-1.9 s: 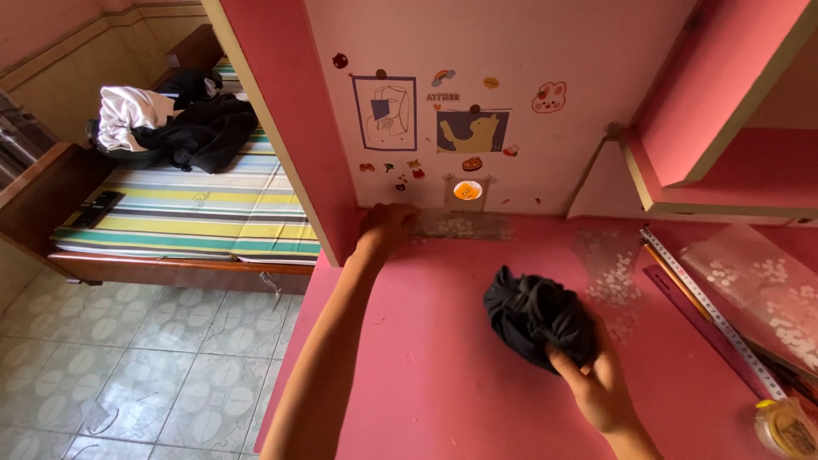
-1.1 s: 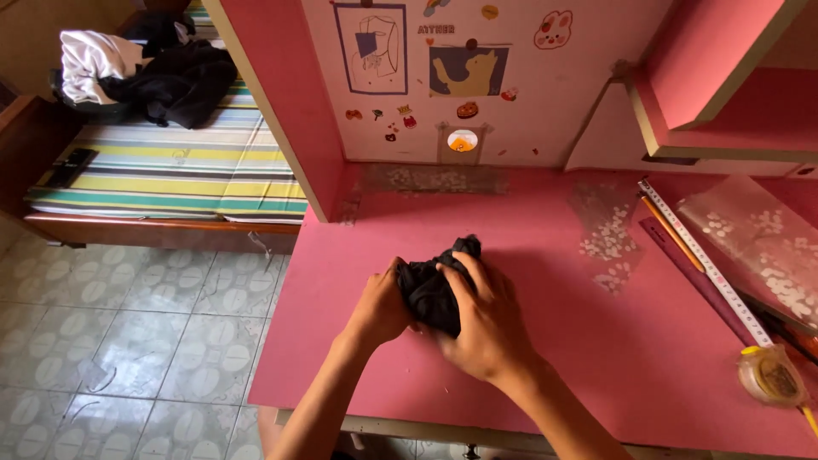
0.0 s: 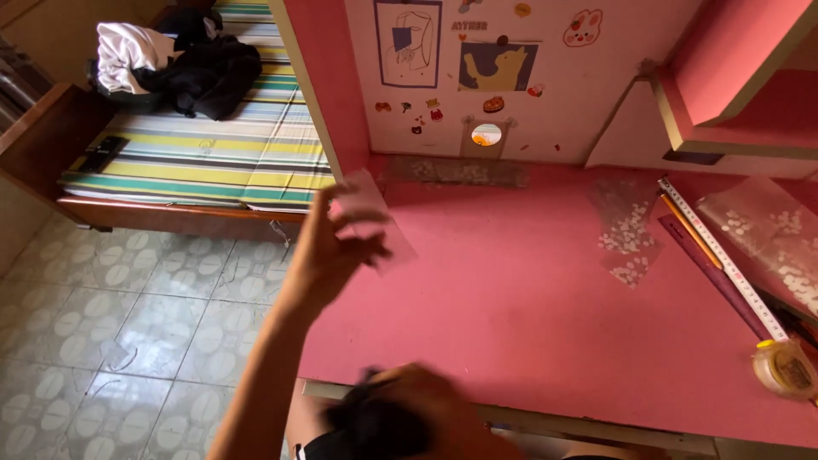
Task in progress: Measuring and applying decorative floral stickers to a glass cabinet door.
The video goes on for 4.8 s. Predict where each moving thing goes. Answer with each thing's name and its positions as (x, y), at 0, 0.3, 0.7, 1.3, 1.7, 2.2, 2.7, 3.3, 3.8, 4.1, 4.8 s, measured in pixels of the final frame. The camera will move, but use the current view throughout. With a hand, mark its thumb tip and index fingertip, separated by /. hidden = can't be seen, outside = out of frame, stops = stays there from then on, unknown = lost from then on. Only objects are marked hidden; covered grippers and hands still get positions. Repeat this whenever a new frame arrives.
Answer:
bunched black cloth: (374, 419) (581, 306) (457, 262) (453, 334) (462, 319) (461, 313) (493, 325) (524, 323) (389, 393) (540, 267) (397, 248)
clear sticker strip with faint lines: (380, 217) (448, 278) hidden hidden hidden hidden (460, 271) (457, 263) (429, 187) (468, 284) (413, 299)
left hand: (382, 238)/(355, 199) (437, 251)/(445, 258) (440, 264)/(449, 255) (434, 256)/(445, 249) (435, 284)/(433, 293) (437, 274)/(452, 270) (454, 248)/(455, 242) (415, 249)/(441, 233) (396, 199)/(390, 201) (438, 320)/(442, 320) (348, 291)/(355, 284)
right hand: outside/(364, 396) (580, 304)/(597, 257) (460, 289)/(467, 249) (464, 363)/(450, 328) (467, 342)/(459, 311) (468, 341)/(462, 300) (508, 353)/(489, 314) (520, 340)/(514, 305) (405, 440)/(386, 393) (522, 264)/(531, 243) (392, 283)/(392, 249)

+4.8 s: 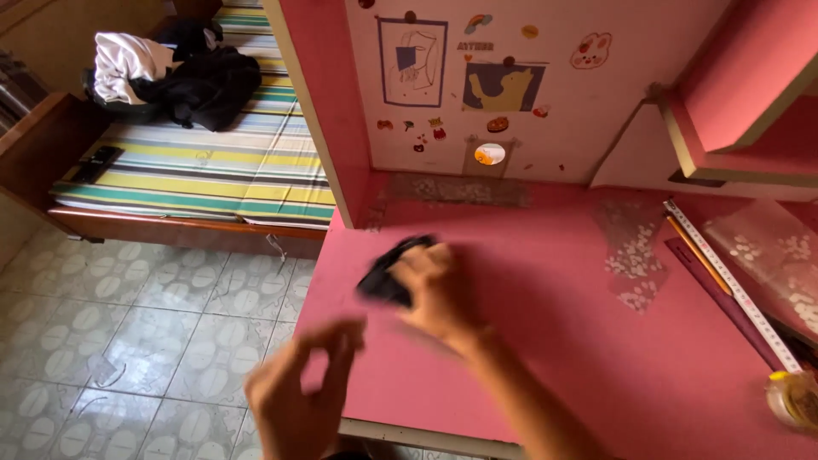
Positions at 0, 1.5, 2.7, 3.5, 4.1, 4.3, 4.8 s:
bunched black cloth: (396, 272) (501, 313) (526, 413) (506, 287) (506, 289) (507, 288) (549, 272)
clear sticker strip with faint lines: (415, 335) (465, 335) (462, 290) (385, 290) stops
small clear floral sticker piece: hidden hidden hidden hidden hidden (394, 213) (472, 301)
left hand: (346, 327)/(353, 320) (455, 289)/(460, 269) (434, 260)/(435, 262) (392, 330)/(385, 322) (368, 223)/(379, 220) (383, 223)/(384, 206) (460, 280)/(461, 278)
right hand: (391, 308)/(392, 273) (494, 323)/(505, 284) (534, 437)/(507, 400) (513, 298)/(518, 261) (507, 297)/(517, 268) (508, 295)/(516, 270) (540, 266)/(552, 246)

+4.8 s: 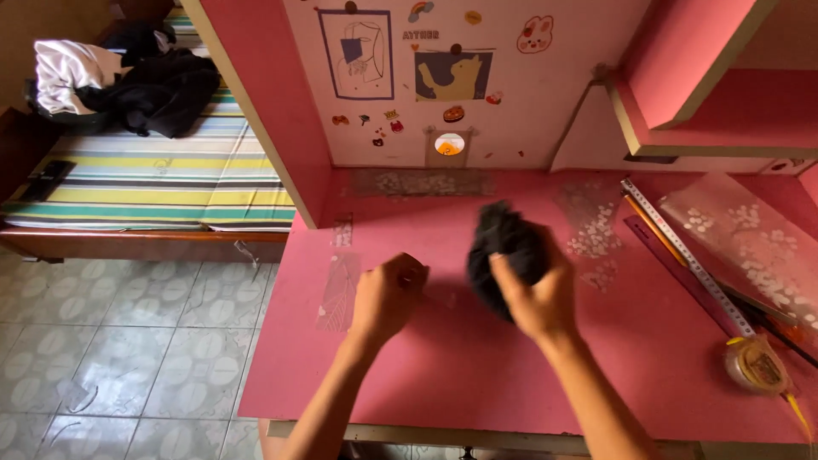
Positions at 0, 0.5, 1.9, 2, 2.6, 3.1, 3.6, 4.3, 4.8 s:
bunched black cloth: (506, 259) (457, 273) (455, 328) (483, 328) (456, 274) (462, 268) (463, 268) (498, 270) (440, 272)
small clear floral sticker piece: (441, 294) hidden hidden (428, 261) (380, 267) (342, 272) (351, 289) stops
small clear floral sticker piece: (343, 231) (343, 231) (343, 231) (343, 231) (343, 231) (343, 231) (344, 229) (440, 274) (439, 281)
left hand: (424, 274)/(425, 272) (415, 292)/(422, 285) (421, 270)/(420, 275) (415, 263)/(419, 261) (437, 315)/(448, 319) (331, 288)/(337, 282) (333, 229)/(345, 221) (435, 276)/(435, 265) (419, 292)/(417, 269)
right hand: (496, 254)/(508, 233) (471, 295)/(467, 269) (472, 350)/(455, 321) (493, 346)/(471, 308) (471, 292)/(464, 265) (474, 288)/(472, 260) (471, 288)/(472, 258) (487, 264)/(499, 248) (444, 292)/(452, 261)

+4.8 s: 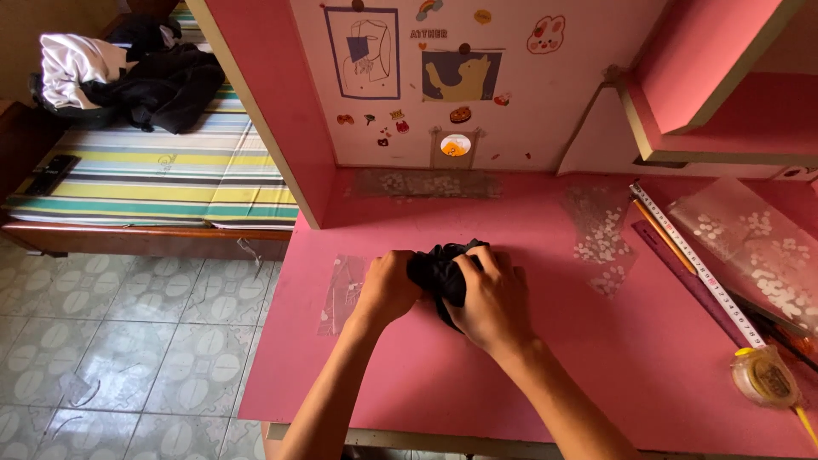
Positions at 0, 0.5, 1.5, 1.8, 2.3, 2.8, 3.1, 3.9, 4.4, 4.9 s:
bunched black cloth: (444, 277) (489, 273) (459, 288) (448, 307) (551, 269) (457, 287) (469, 275) (474, 276) (476, 279) (498, 280)
small clear floral sticker piece: (442, 284) (439, 291) hidden hidden hidden hidden (355, 291) hidden hidden hidden
long white-blossom sticker strip: hidden hidden hidden hidden hidden hidden hidden (428, 181) (434, 164) (411, 223)
left hand: (422, 296)/(420, 273) (419, 296)/(421, 284) (435, 277)/(448, 275) (432, 270)/(442, 270) (470, 329)/(469, 331) (444, 336)/(456, 335) (333, 303)/(347, 299) (429, 186)/(431, 186) (413, 140)/(416, 134) (403, 223)/(405, 224)
right hand: (448, 297)/(456, 266) (495, 292)/(503, 261) (463, 309)/(464, 277) (465, 329)/(452, 308) (543, 269)/(542, 252) (460, 297)/(462, 275) (477, 288)/(478, 264) (482, 297)/(487, 268) (478, 295)/(490, 266) (498, 289)/(511, 261)

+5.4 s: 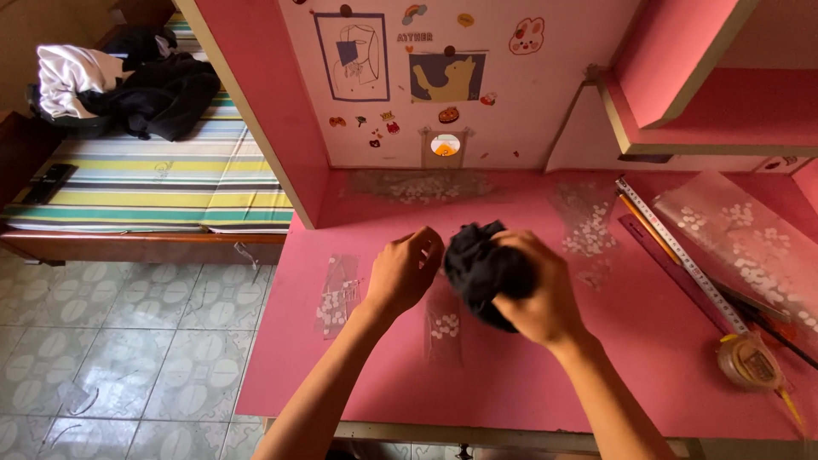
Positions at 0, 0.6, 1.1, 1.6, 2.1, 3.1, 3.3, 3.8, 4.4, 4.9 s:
bunched black cloth: (487, 273) (433, 356) (429, 292) (587, 331) (538, 257) (487, 291) (439, 281) (409, 301) (414, 283) (540, 230)
long white-blossom sticker strip: (444, 313) (437, 273) (449, 268) (470, 259) (451, 327) (425, 349) (427, 360) (423, 354) (418, 339) (425, 275)
left hand: (442, 250)/(437, 250) (427, 250)/(431, 249) (422, 248)/(431, 245) (431, 235)/(435, 240) (413, 344)/(417, 347) (455, 319)/(455, 252) (439, 321)/(423, 258) (411, 345)/(396, 311) (417, 349)/(396, 315) (408, 319)/(424, 295)
right hand: (487, 286)/(487, 251) (436, 366)/(434, 343) (421, 333)/(436, 287) (568, 346)/(581, 301) (524, 262)/(542, 241) (472, 303)/(491, 266) (441, 303)/(446, 270) (423, 311)/(418, 287) (435, 289)/(428, 272) (529, 227)/(544, 209)

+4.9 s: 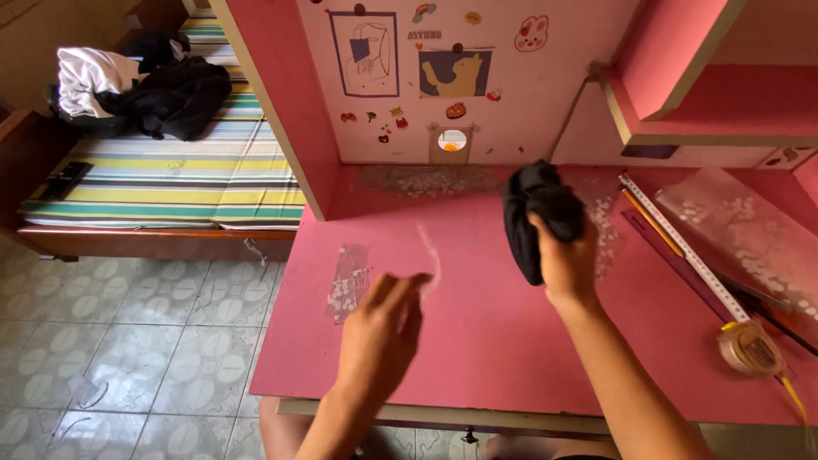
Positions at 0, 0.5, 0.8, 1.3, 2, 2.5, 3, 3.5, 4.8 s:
bunched black cloth: (541, 217) (437, 280) (476, 226) (475, 222) (455, 278) (474, 326) (478, 390) (513, 282) (482, 276)
long white-blossom sticker strip: (431, 258) (453, 278) (464, 289) (459, 292) (466, 276) (470, 265) (465, 280) (359, 287) (343, 300)
left hand: (415, 301)/(430, 277) (429, 337)/(443, 340) (423, 336)/(446, 320) (428, 343)/(446, 324) (452, 252)/(463, 245) (457, 248)/(468, 242) (456, 248)/(467, 239) (353, 242)/(359, 220) (399, 178)/(409, 199)
right hand: (530, 215)/(544, 198) (440, 295)/(445, 264) (497, 240)/(489, 214) (500, 232)/(488, 208) (475, 296)/(461, 263) (480, 337)/(462, 305) (480, 405)/(466, 375) (513, 296)/(507, 266) (485, 289)/(490, 259)

